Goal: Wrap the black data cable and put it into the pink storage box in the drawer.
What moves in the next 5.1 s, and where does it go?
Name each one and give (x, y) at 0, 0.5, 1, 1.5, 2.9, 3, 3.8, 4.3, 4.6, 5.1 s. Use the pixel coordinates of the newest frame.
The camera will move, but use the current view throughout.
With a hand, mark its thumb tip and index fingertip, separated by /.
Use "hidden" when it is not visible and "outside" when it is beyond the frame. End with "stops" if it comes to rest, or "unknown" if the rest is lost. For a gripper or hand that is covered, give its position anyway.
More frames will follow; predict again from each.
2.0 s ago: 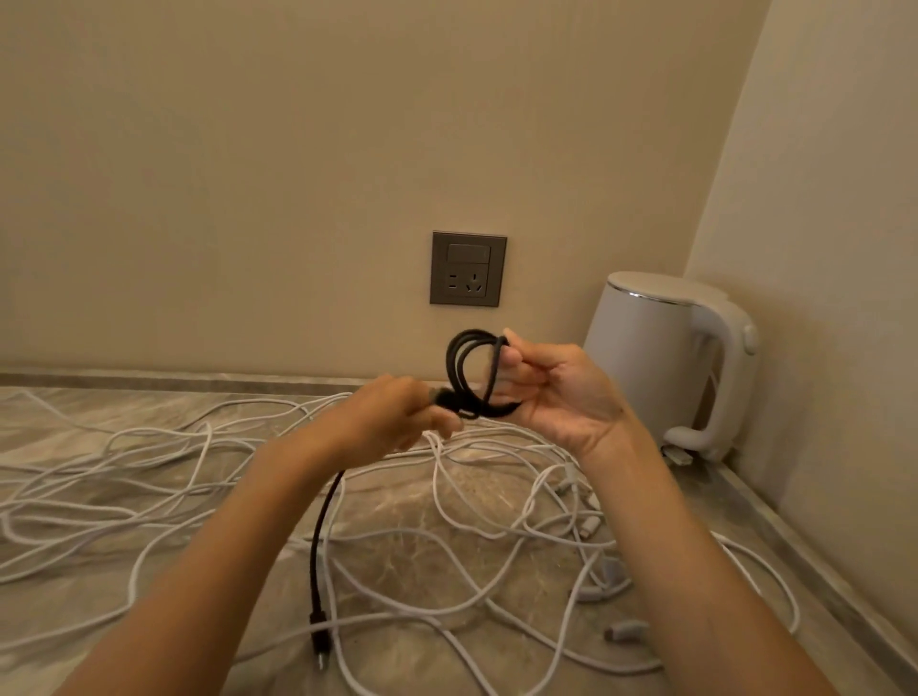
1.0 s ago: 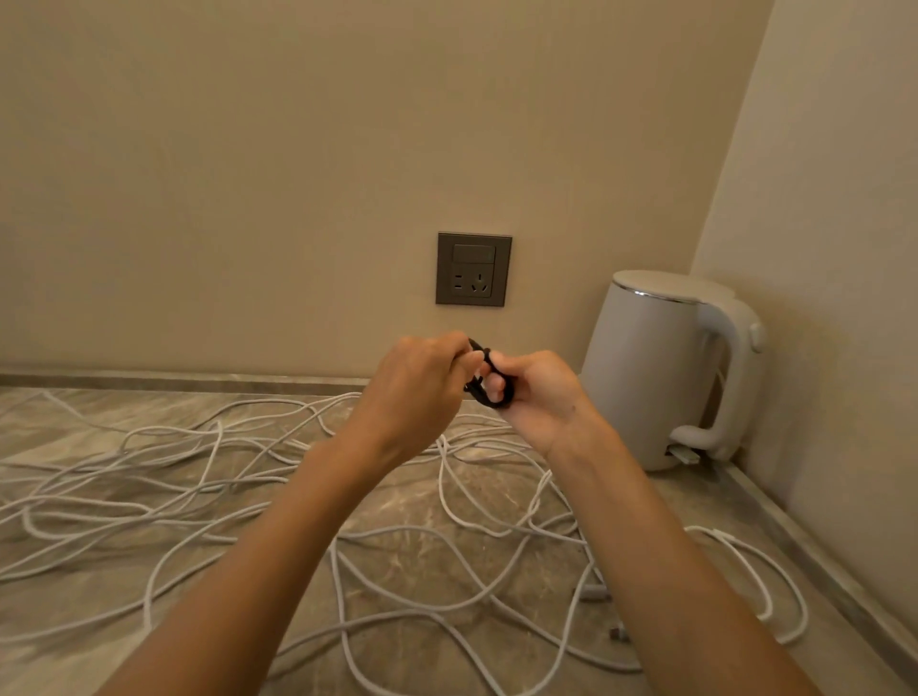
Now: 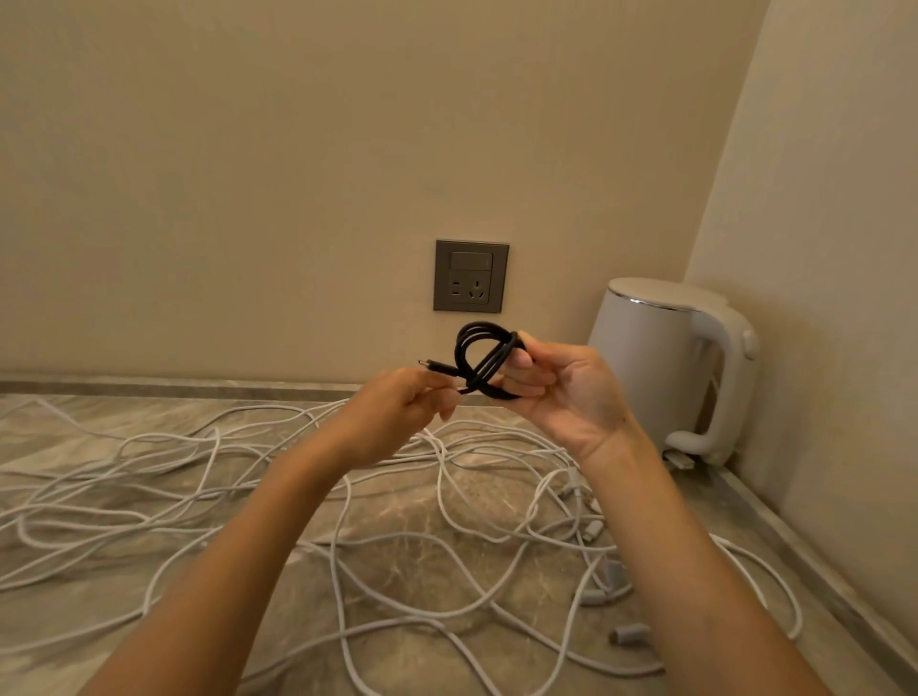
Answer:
black data cable: (483, 360) (462, 442) (461, 407) (464, 376) (464, 407) (463, 411) (451, 412) (441, 407) (448, 405) (463, 404)
left hand: (455, 391)/(448, 420) (428, 385)/(418, 393) (449, 350)/(445, 367) (461, 384)/(459, 384) (455, 419)/(457, 387) (454, 417)/(453, 386) (428, 382)/(426, 375) (435, 386)/(425, 381) (448, 391)/(430, 382) (445, 408)/(473, 391)
right hand: (518, 338)/(523, 362) (464, 415)/(483, 439) (458, 388)/(448, 392) (466, 367)/(453, 368) (465, 382)/(446, 388) (463, 387)/(445, 394) (445, 379)/(433, 394) (445, 402)/(429, 398) (456, 397)/(435, 396) (479, 392)/(453, 390)

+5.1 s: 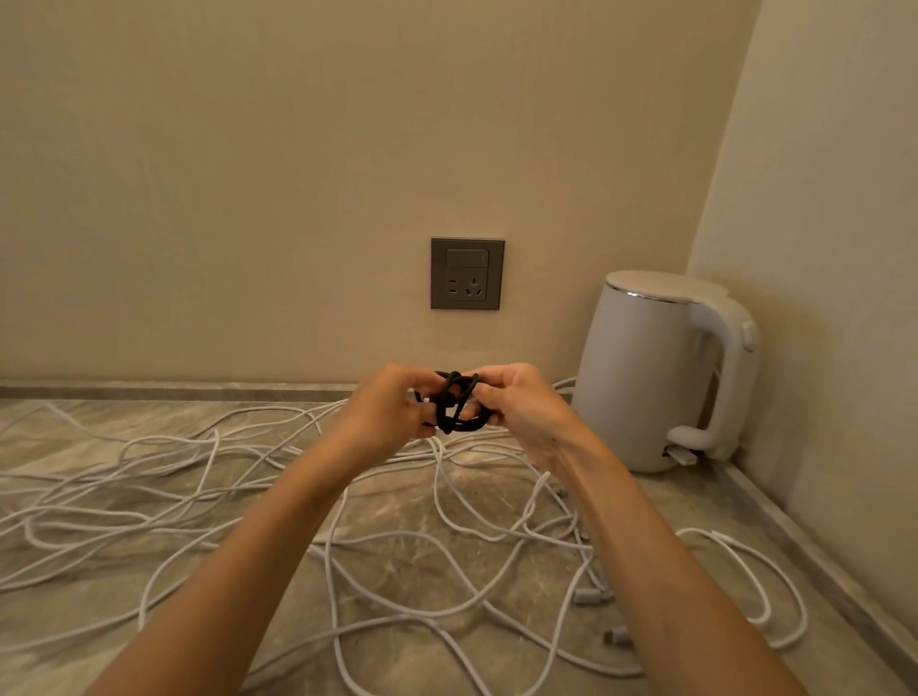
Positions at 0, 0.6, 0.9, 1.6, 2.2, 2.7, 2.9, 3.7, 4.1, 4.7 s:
black data cable: (458, 402) (456, 385) (462, 385) (449, 361) (447, 354) (461, 368) (465, 368) (471, 365) (445, 344) (432, 381)
left hand: (439, 407)/(466, 389) (432, 368)/(434, 382) (428, 379)/(434, 370) (421, 363)/(427, 380) (437, 366)/(429, 364) (440, 380)/(448, 374) (439, 377)/(461, 371) (443, 360)/(469, 355) (450, 360)/(459, 347) (411, 362)/(397, 382)
right hand: (474, 390)/(448, 389) (468, 375)/(444, 380) (474, 375)/(447, 381) (468, 362)/(450, 353) (470, 355)/(469, 337) (484, 367)/(465, 351) (482, 364)/(468, 340) (492, 337)/(461, 328) (464, 353)/(458, 345) (456, 368)/(453, 366)

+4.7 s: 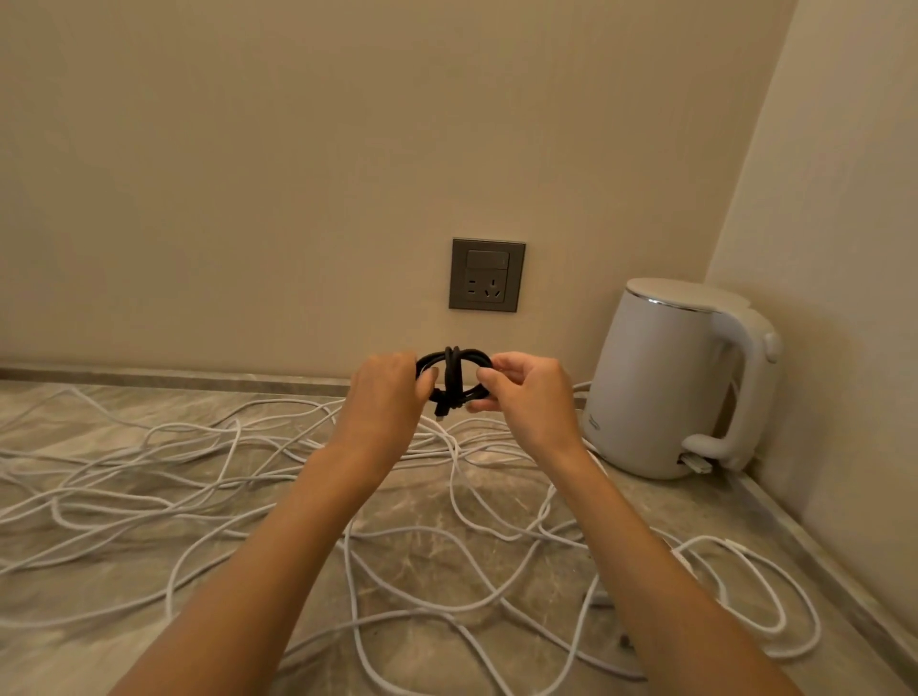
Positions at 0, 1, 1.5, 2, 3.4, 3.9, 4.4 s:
black data cable: (453, 379) (276, 417) hidden hidden hidden hidden hidden
left hand: (433, 360)/(417, 379) (252, 375)/(257, 387) unknown
right hand: (477, 368)/(476, 366) (319, 402)/(314, 399) unknown

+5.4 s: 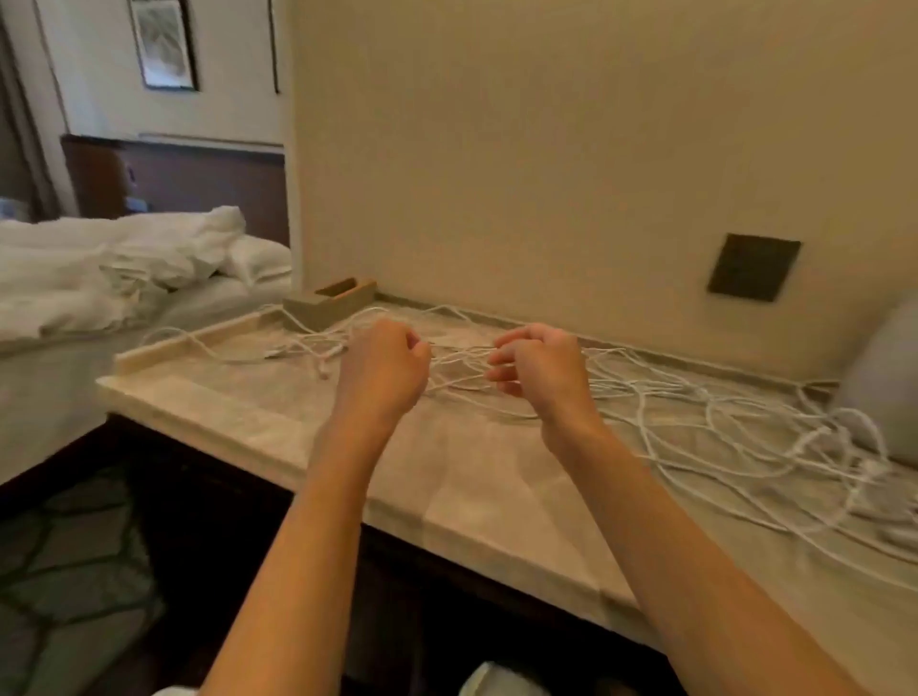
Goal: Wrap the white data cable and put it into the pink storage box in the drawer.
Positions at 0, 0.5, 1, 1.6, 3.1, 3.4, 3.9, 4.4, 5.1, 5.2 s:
white data cable: hidden (790, 457) (860, 472) (836, 305) (767, 314) (763, 357) (817, 362) (782, 353) (794, 353) (798, 347)
left hand: (432, 334)/(433, 351) (775, 444)/(778, 442) (883, 484)/(849, 500) (806, 317)/(796, 351) (739, 308)/(735, 328) (739, 358)/(767, 366) (814, 382)/(787, 408) (788, 332)/(754, 343) (752, 361)/(761, 371) (785, 369)/(777, 391)
right hand: (517, 360)/(501, 351) (842, 451)/(830, 441) (861, 474)/(847, 457) (876, 334)/(860, 342) (790, 314)/(775, 333) (809, 293)/(817, 332) (878, 295)/(834, 326) (803, 298)/(728, 366) (859, 276)/(842, 310) (883, 277)/(851, 297)

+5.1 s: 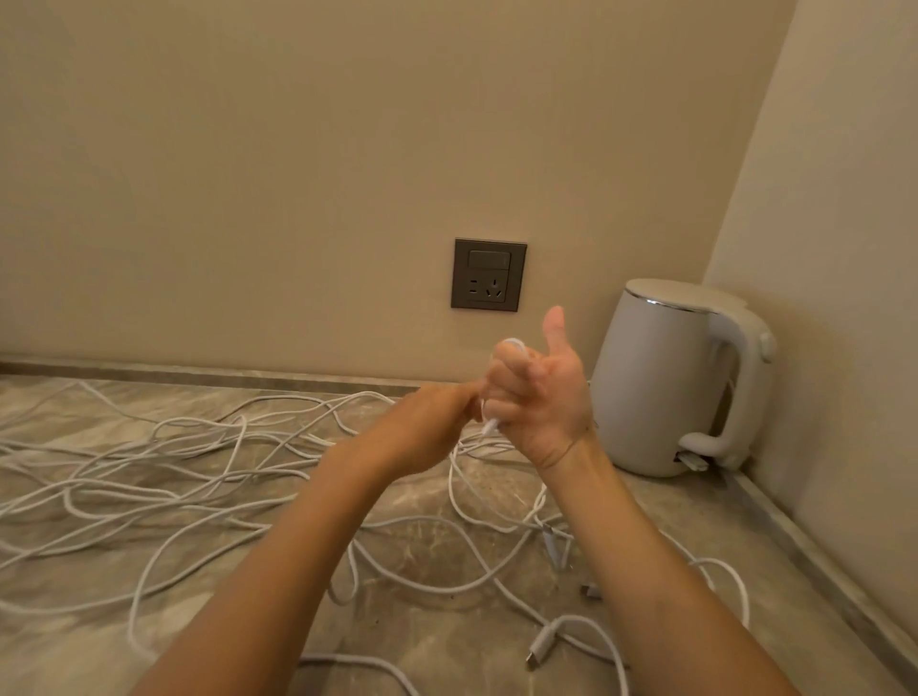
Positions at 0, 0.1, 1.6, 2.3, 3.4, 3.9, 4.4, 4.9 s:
white data cable: (495, 402) (499, 393) (485, 365) (513, 381) (487, 387) (508, 392) (503, 382) (490, 417)
left hand: (464, 410)/(478, 418) (495, 418)/(494, 443) (461, 337)/(459, 370) (495, 439)/(492, 461) (466, 355)/(454, 380) (486, 429)/(499, 450) (491, 425)/(469, 459) (478, 383)/(459, 396)
right hand: (541, 300)/(512, 363) (564, 297)/(523, 340) (506, 297)/(506, 390) (570, 303)/(524, 339) (512, 314)/(502, 405) (575, 327)/(533, 349) (538, 310)/(474, 376) (500, 330)/(481, 430)

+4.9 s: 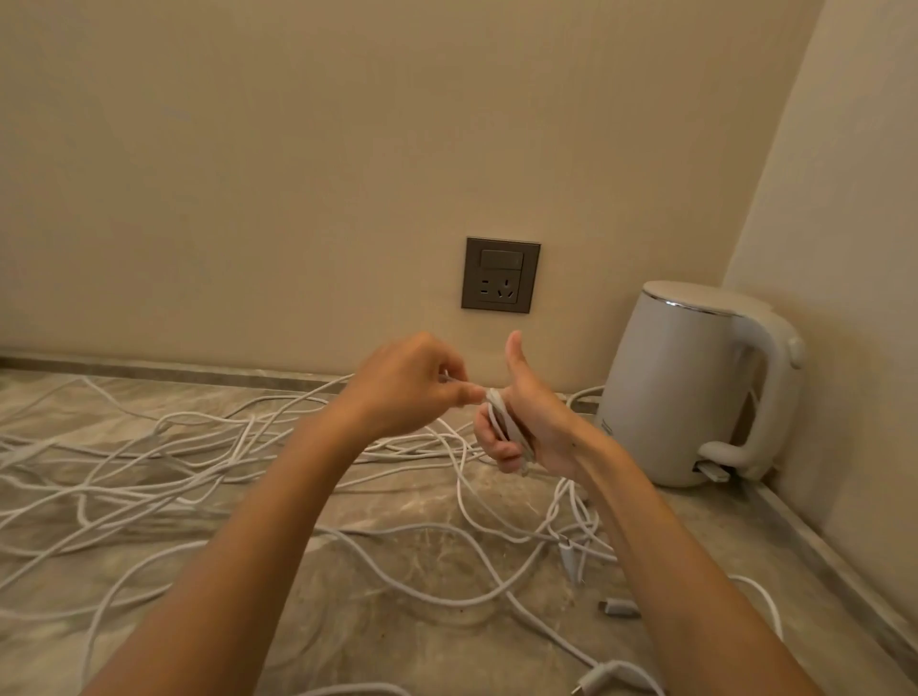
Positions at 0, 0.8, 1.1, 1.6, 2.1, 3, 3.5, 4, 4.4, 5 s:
white data cable: (503, 420) (522, 395) (535, 394) (514, 400) (504, 412) (514, 385) (543, 386) (511, 408) stops
left hand: (491, 384)/(471, 398) (482, 422)/(493, 433) (497, 445)/(503, 470) (500, 418)/(476, 442) (498, 381)/(486, 389) (466, 372)/(487, 381) (501, 447)/(503, 468) (496, 397)/(477, 405) (481, 375)/(476, 390) (468, 412)/(475, 431)
right hand: (514, 331)/(493, 434) (579, 320)/(531, 352) (595, 332)/(526, 343) (538, 325)/(465, 394) (520, 328)/(477, 429) (559, 305)/(511, 356) (595, 328)/(518, 348) (521, 331)/(487, 429) (524, 336)/(487, 416) (563, 350)/(530, 367)

